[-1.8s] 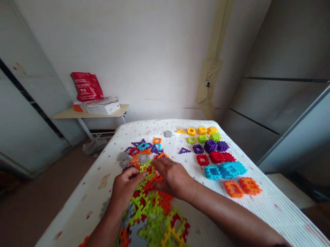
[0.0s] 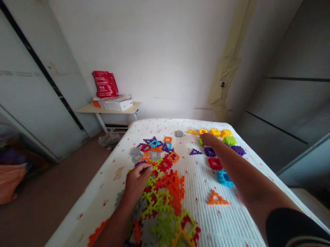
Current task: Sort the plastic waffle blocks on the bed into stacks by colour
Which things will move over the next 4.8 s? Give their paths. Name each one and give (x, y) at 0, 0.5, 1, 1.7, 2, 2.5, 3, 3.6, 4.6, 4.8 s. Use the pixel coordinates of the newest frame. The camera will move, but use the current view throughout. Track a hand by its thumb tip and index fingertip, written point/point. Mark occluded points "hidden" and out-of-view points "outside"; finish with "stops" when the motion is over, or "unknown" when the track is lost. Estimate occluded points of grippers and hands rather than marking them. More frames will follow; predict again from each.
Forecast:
lime green triangle waffle block: hidden hidden hidden (162, 155) (164, 157) (163, 164) (190, 139) (190, 142) stops
left hand: (152, 167)/(153, 168) (156, 162)/(155, 163) unknown
right hand: (200, 143)/(201, 139) (193, 162)/(187, 154) (194, 181)/(187, 171) (194, 182)/(187, 173) (192, 175)/(187, 169) (170, 171)/(164, 166) (192, 141)/(190, 137) (191, 143)/(191, 139) (178, 172)/(176, 169) (170, 178)/(167, 166)

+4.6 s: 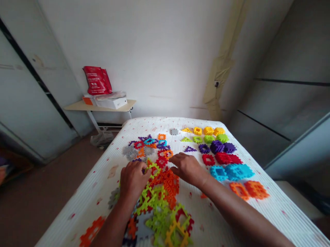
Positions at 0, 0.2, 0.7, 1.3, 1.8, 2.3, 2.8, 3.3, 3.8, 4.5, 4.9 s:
lime green square waffle block: (152, 168) (154, 166) (153, 164) (196, 135) (195, 138) (195, 139) stops
left hand: (148, 169)/(146, 172) (151, 167)/(148, 172) (156, 168)/(153, 172) (148, 163)/(147, 164) (147, 164)/(146, 165) (146, 163)/(146, 165) (135, 165)/(137, 164) (148, 172)/(147, 168) (144, 169)/(145, 166) (148, 166)/(144, 155) (150, 166)/(146, 155)
right hand: (173, 168)/(171, 166) (165, 174)/(162, 163) (155, 172)/(154, 164) (198, 138)/(193, 131) (196, 140)/(195, 136) (195, 141)/(195, 137) (195, 141)/(188, 134) (188, 180)/(180, 171) (185, 183)/(179, 175) (159, 171)/(156, 167) (156, 168)/(150, 166)

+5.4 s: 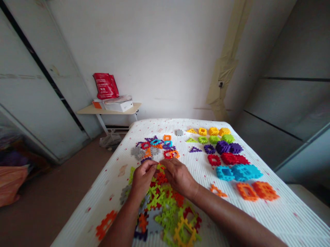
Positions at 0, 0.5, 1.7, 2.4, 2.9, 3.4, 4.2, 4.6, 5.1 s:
lime green triangle waffle block: (159, 167) (163, 166) (190, 139) stops
lime green triangle waffle block: hidden hidden hidden hidden hidden hidden (158, 170) (161, 169) (174, 158)
left hand: (157, 165)/(158, 164) (161, 168)/(159, 169) (156, 164)/(156, 166) (137, 161)/(138, 161) (145, 175)/(152, 174) (146, 176)/(153, 175) (158, 169)/(155, 160) (164, 174)/(160, 162) (159, 166)/(155, 158)
right hand: (166, 170)/(158, 166) (166, 169)/(165, 166) (190, 141)/(190, 137) (191, 141)/(189, 138) (185, 164)/(180, 158) (186, 176)/(181, 171) (176, 172)/(171, 170) (166, 178)/(163, 174) (177, 161)/(174, 154)

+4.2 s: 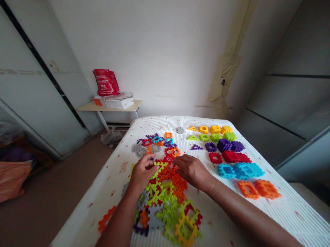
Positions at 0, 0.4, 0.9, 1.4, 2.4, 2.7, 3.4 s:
lime green triangle waffle block: (159, 167) (162, 167) (175, 155) (192, 135) (190, 137) stops
lime green square waffle block: hidden hidden hidden hidden (148, 180) (154, 181) (159, 163)
left hand: (159, 166)/(157, 157) (165, 171)/(161, 159) (160, 163)/(156, 156) (158, 163)/(155, 157) (147, 168)/(149, 168) (150, 178)/(152, 179) (155, 163)/(152, 162)
right hand: (177, 169)/(173, 167) (167, 175)/(164, 171) (178, 158)/(175, 151) (194, 139)/(191, 133) (192, 139)/(188, 133) (189, 154)/(185, 147) (186, 166)/(180, 159)

